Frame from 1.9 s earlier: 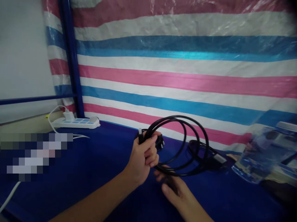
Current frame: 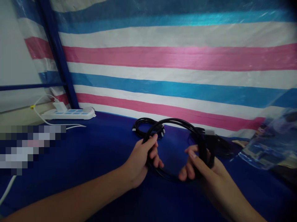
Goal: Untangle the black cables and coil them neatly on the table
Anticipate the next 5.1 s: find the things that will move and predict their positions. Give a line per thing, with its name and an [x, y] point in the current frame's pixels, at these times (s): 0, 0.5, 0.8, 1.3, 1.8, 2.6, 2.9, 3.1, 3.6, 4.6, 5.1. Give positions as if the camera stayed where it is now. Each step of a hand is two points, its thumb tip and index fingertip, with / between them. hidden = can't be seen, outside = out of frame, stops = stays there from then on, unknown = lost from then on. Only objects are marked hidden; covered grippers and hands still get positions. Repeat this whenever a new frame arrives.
black cable: [175, 148] [190, 172] [181, 155] [180, 159] [176, 156] [175, 163] [176, 171] [176, 172] [187, 167] [158, 119] [152, 124]
left hand: [159, 135]/[158, 148] [166, 145]/[154, 175] [172, 152]/[155, 166] [165, 146]/[162, 150] [166, 145]/[171, 141] [167, 142]/[159, 151] [163, 136]/[157, 155] [159, 133]/[158, 156] [167, 140]/[156, 165] [150, 115]/[150, 118] [145, 121]/[141, 120]
right hand: [191, 150]/[186, 151] [190, 176]/[193, 187] [183, 153]/[183, 168] [186, 155]/[186, 163] [185, 153]/[180, 155] [186, 158]/[179, 160] [189, 149]/[180, 158] [187, 151]/[177, 153] [193, 165]/[189, 168] [165, 114]/[168, 114] [158, 121]/[160, 124]

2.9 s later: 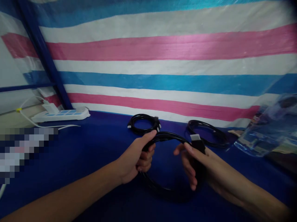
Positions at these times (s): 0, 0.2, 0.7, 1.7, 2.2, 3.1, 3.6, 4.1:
black cable: [172, 165] [171, 166] [181, 160] [152, 114] [147, 119] [145, 121] stops
left hand: [156, 131]/[150, 151] [151, 128]/[152, 151] [158, 134]/[148, 161] [144, 110]/[144, 113] [140, 117]/[136, 116] [140, 114]/[135, 114] [138, 119]/[133, 120] [133, 118]/[132, 119]
right hand: [182, 142]/[174, 152] [181, 144]/[171, 147] [186, 158]/[182, 162] [159, 108]/[161, 108] [153, 116]/[156, 119] [163, 114]/[166, 120] [184, 139]/[182, 139] [153, 120]/[153, 124]

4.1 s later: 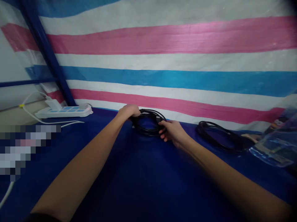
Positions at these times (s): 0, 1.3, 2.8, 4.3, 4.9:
black cable: [148, 127] [148, 127] [162, 113] [154, 125] [154, 127]
black cable: [149, 121] [151, 117] [163, 113] [153, 121] [152, 122]
left hand: [137, 117]/[135, 118] [142, 118]/[139, 119] [154, 113]/[152, 101] [142, 119]/[140, 121] [152, 119]/[154, 117]
right hand: [158, 120]/[158, 124] [159, 110]/[161, 111] [167, 111]/[170, 108] [161, 142]/[158, 137] [172, 122]/[164, 117]

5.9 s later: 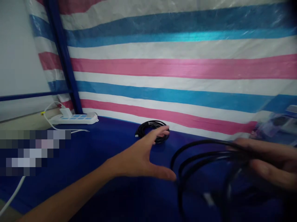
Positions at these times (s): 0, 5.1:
black cable: [216, 176] [153, 179]
left hand: [175, 177]/[170, 129] [188, 201]/[184, 196]

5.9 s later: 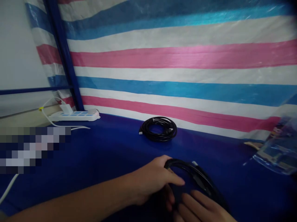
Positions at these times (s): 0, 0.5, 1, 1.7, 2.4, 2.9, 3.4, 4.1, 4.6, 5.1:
black cable: [159, 128] [159, 128] [159, 128] [159, 128] [159, 128] [159, 128] [159, 128] [159, 128] [163, 134] [164, 125]
black cable: [190, 182] [172, 155] [177, 170] [175, 183] [174, 166] [165, 156] [156, 143] [183, 172] [196, 188] [197, 189]
left hand: [187, 176]/[182, 168] [163, 132]/[162, 126] [169, 141]/[172, 134] [164, 146]/[164, 146] [163, 148]/[167, 136] [153, 132]/[154, 119] [157, 129]/[147, 104] [186, 180]/[177, 146] [146, 146]/[159, 145] [156, 129]/[158, 129]

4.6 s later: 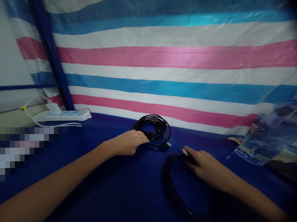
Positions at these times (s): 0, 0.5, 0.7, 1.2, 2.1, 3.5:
black cable: [153, 131] [154, 123] [154, 125] [154, 126] [150, 127] [150, 127]
black cable: [183, 182] [184, 183] [184, 183] [184, 181] [153, 118] [150, 123]
left hand: [137, 144]/[150, 142] [147, 127]/[149, 127] [146, 127]/[149, 127] [149, 137]/[152, 133] [149, 117]/[148, 116] [148, 115]/[148, 113]
right hand: [184, 157]/[185, 161] [185, 158]/[184, 161] [186, 159]/[185, 161] [184, 156]/[186, 161] [157, 114]/[159, 115] [161, 117]/[163, 119]

